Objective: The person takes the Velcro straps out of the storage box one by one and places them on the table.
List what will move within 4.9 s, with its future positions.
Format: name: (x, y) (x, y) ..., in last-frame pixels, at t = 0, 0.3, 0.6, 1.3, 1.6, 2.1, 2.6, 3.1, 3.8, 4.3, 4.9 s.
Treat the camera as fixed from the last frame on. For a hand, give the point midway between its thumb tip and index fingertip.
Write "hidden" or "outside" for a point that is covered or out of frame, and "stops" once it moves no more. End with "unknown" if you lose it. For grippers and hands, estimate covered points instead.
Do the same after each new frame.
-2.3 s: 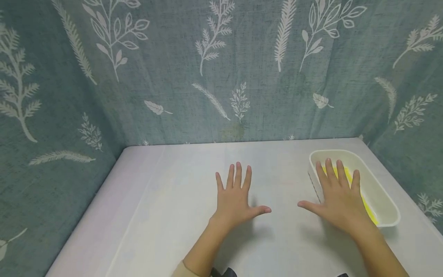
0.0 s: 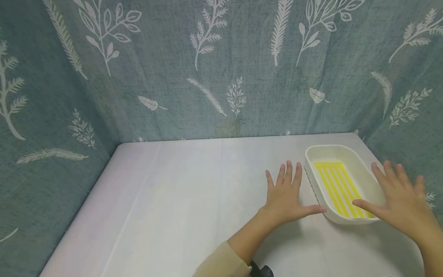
white plastic storage box: (345, 183) (345, 183) (345, 183) (347, 184) (347, 185) (342, 183) (336, 183) (329, 180) (318, 175) (305, 172) (287, 173)
left hand: (305, 184) (308, 181) (313, 183) (323, 192) (326, 193) (319, 191) (311, 189) (302, 186) (289, 180) (275, 178) (257, 181)
right hand: (355, 181) (357, 185) (364, 189) (369, 191) (371, 193) (363, 195) (353, 195) (346, 191) (335, 186) (321, 183) (302, 184)

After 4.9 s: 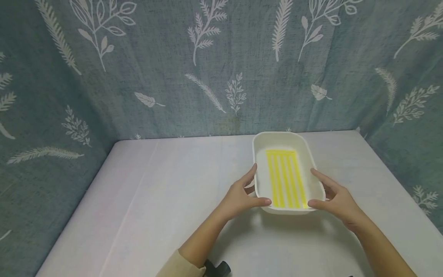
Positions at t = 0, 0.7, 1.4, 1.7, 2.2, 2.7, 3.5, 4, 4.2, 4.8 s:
white plastic storage box: (287, 173) (271, 181) (269, 183) (267, 188) stops
left hand: (256, 181) (242, 188) (239, 191) (236, 194) (235, 195) (225, 187) (243, 155) (253, 153) (255, 156) (243, 160)
right hand: (303, 184) (285, 193) (281, 195) (279, 200) stops

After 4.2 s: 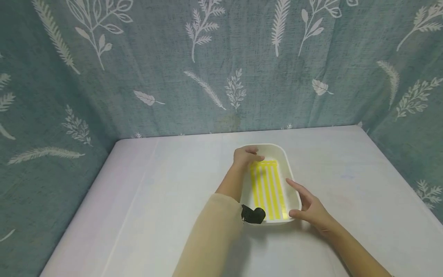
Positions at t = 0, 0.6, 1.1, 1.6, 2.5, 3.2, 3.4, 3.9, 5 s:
yellow Velcro strap: (255, 190) hidden hidden hidden (258, 179) (258, 165) (256, 163) (244, 155) (208, 156)
left hand: (255, 153) (244, 158) (238, 161) (243, 162) (248, 149) (248, 137) (248, 133) (240, 125) (205, 128)

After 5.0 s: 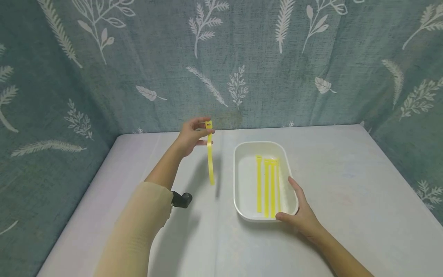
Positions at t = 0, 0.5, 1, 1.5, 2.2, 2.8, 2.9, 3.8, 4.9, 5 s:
yellow Velcro strap: (210, 153) (212, 167) (218, 169) (223, 172) (222, 174) (222, 175) (222, 176) (233, 162) stops
left hand: (207, 125) (209, 141) (213, 145) (218, 150) (218, 151) (216, 153) (216, 152) (236, 145) (257, 157) (258, 159)

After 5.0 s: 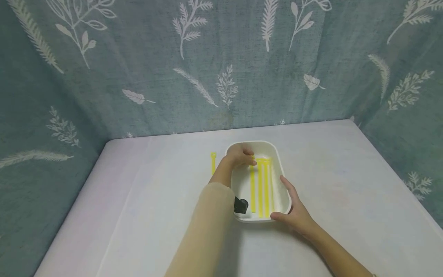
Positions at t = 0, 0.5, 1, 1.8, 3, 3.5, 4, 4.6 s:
yellow Velcro strap: (253, 185) (253, 185) (253, 186) (250, 181) (239, 159) (228, 146) (201, 144) (195, 173)
left hand: (249, 158) (245, 163) (245, 164) (243, 159) (235, 135) (221, 119) (197, 118) (191, 148)

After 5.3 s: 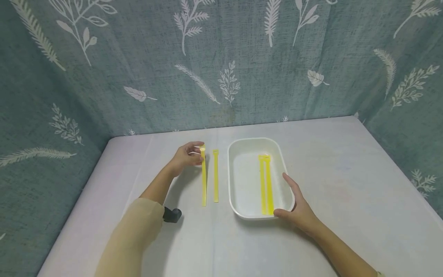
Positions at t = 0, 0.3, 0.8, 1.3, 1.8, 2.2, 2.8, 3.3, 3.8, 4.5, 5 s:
left hand: (199, 151) (201, 151) (203, 154) (203, 155) (202, 155) (201, 149) (211, 134) (226, 124) (247, 130) (256, 151) (254, 159)

